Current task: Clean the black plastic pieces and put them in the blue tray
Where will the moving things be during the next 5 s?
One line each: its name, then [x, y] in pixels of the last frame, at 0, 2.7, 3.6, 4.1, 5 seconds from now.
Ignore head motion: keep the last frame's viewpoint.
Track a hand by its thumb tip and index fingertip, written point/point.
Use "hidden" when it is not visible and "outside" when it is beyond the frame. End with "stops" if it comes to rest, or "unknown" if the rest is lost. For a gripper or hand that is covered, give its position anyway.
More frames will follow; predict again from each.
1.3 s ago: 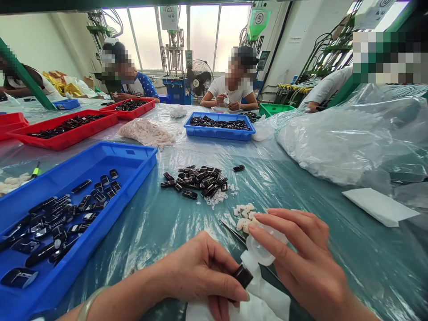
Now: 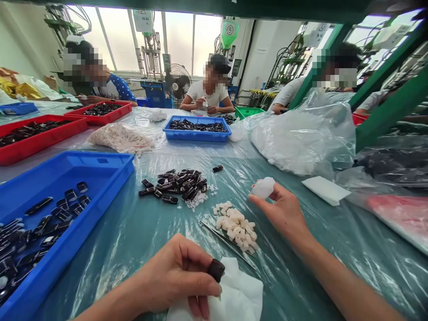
black plastic shell: [215, 270] hidden [210, 258] [209, 257] [187, 225]
small white plastic insert: hidden [224, 232] [213, 249] [211, 248] hidden
right hand: [250, 194]/[253, 188] [225, 239]/[222, 237] [219, 254]/[210, 262] [218, 256]/[204, 253] [207, 226]/[202, 235]

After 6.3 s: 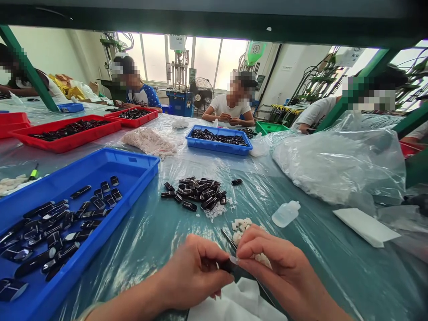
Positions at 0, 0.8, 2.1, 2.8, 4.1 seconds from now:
black plastic shell: [227, 266] [228, 265] [226, 261] [228, 260] [160, 224]
small white plastic insert: [233, 259] [234, 259] [230, 252] hidden [164, 222]
left hand: [230, 276]/[228, 287] [232, 279]/[231, 289] [227, 274]/[221, 287] [236, 255]/[235, 277] [155, 232]/[159, 238]
right hand: [241, 256]/[245, 271] [241, 263]/[231, 262] [235, 257]/[226, 256] [243, 262]/[231, 242] unknown

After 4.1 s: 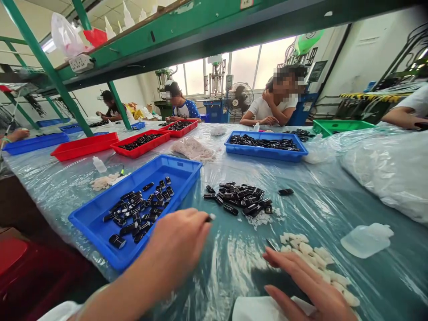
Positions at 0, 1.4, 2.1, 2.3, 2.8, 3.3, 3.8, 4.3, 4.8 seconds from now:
small translucent squeeze bottle: [365, 240] [365, 240] [365, 240] [365, 240] [365, 240] [368, 235] [322, 257] [319, 263] [315, 264]
black plastic shell: hidden [277, 254] [283, 259] [283, 259] [271, 246] [282, 257] [292, 273] [294, 281] [294, 283]
left hand: [206, 222]/[207, 230] [283, 255]/[280, 252] [285, 243]/[278, 269] [295, 257]/[286, 271] [280, 242]/[277, 252] [301, 274]/[293, 270] [305, 292]/[306, 297] [308, 302]/[313, 306] [307, 305]/[315, 304]

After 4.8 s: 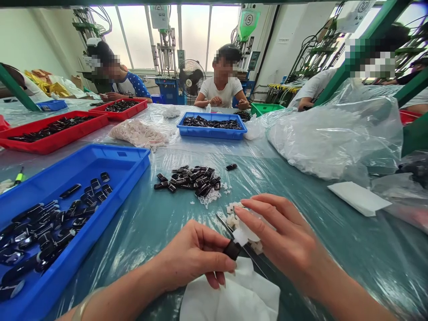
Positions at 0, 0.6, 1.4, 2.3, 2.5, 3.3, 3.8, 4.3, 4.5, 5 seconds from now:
small translucent squeeze bottle: [246, 230] [249, 232] [252, 237] [251, 234] [249, 235] [251, 234] [282, 184] [281, 189] stops
black plastic shell: [232, 251] [232, 252] [234, 254] [235, 255] [236, 258] [237, 254] [227, 238] [221, 229] [222, 231] [225, 233]
left hand: [241, 267]/[247, 261] [240, 267]/[241, 270] [240, 270]/[244, 272] [242, 274]/[242, 279] [242, 273]/[243, 281] [250, 277]/[247, 279] [239, 250]/[237, 251] [230, 230]/[230, 232] [228, 229]/[230, 234] [231, 231]/[234, 237]
right hand: [255, 224]/[237, 213] [256, 225]/[240, 216] [257, 225]/[241, 221] [257, 228]/[239, 222] [256, 229]/[239, 222] [264, 219]/[239, 216] [268, 185]/[270, 178] [282, 181]/[300, 167] [272, 198]/[270, 199] [258, 206]/[254, 209]

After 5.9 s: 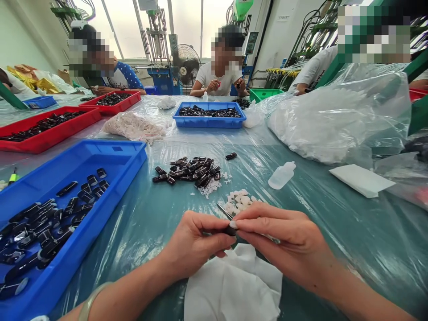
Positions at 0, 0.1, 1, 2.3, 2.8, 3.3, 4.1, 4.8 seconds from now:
black plastic shell: [229, 231] [228, 230] [199, 196] [232, 230] [237, 234] [234, 230] stops
left hand: [238, 238]/[247, 237] [237, 237]/[245, 239] [207, 194]/[210, 199] [242, 231]/[239, 248] [249, 245]/[249, 252] [241, 241]/[248, 238] [236, 239]/[248, 240] [235, 238]/[247, 235]
right hand: [244, 230]/[232, 233] [242, 230]/[230, 232] [227, 205]/[218, 207] [238, 216]/[242, 221] [239, 221]/[240, 222] [243, 224]/[241, 226] [239, 230]/[233, 222] [240, 228]/[232, 226]

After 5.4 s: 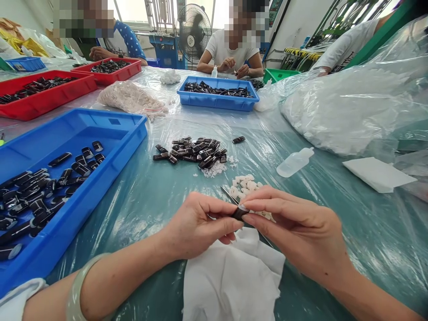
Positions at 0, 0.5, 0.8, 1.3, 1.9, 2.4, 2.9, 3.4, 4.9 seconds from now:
black plastic shell: [239, 214] [240, 214] [239, 215] [239, 216] [239, 213] [236, 215] [229, 237] [5, 165] hidden
small white plastic insert: [243, 208] [243, 208] [243, 209] hidden hidden hidden [239, 233] hidden hidden
left hand: [241, 223]/[249, 232] [241, 224]/[250, 228] [242, 224]/[250, 227] [240, 225]/[250, 229] [240, 224]/[245, 230] [248, 206]/[247, 221] [226, 237]/[223, 259] [42, 165]/[44, 158] [205, 155]/[204, 148]
right hand: [248, 213]/[242, 212] [248, 215]/[243, 214] [249, 216]/[243, 213] [249, 219]/[240, 216] [248, 216]/[240, 211] [256, 203]/[242, 198] [251, 207]/[236, 202] [241, 221]/[231, 215] [239, 218]/[230, 229]

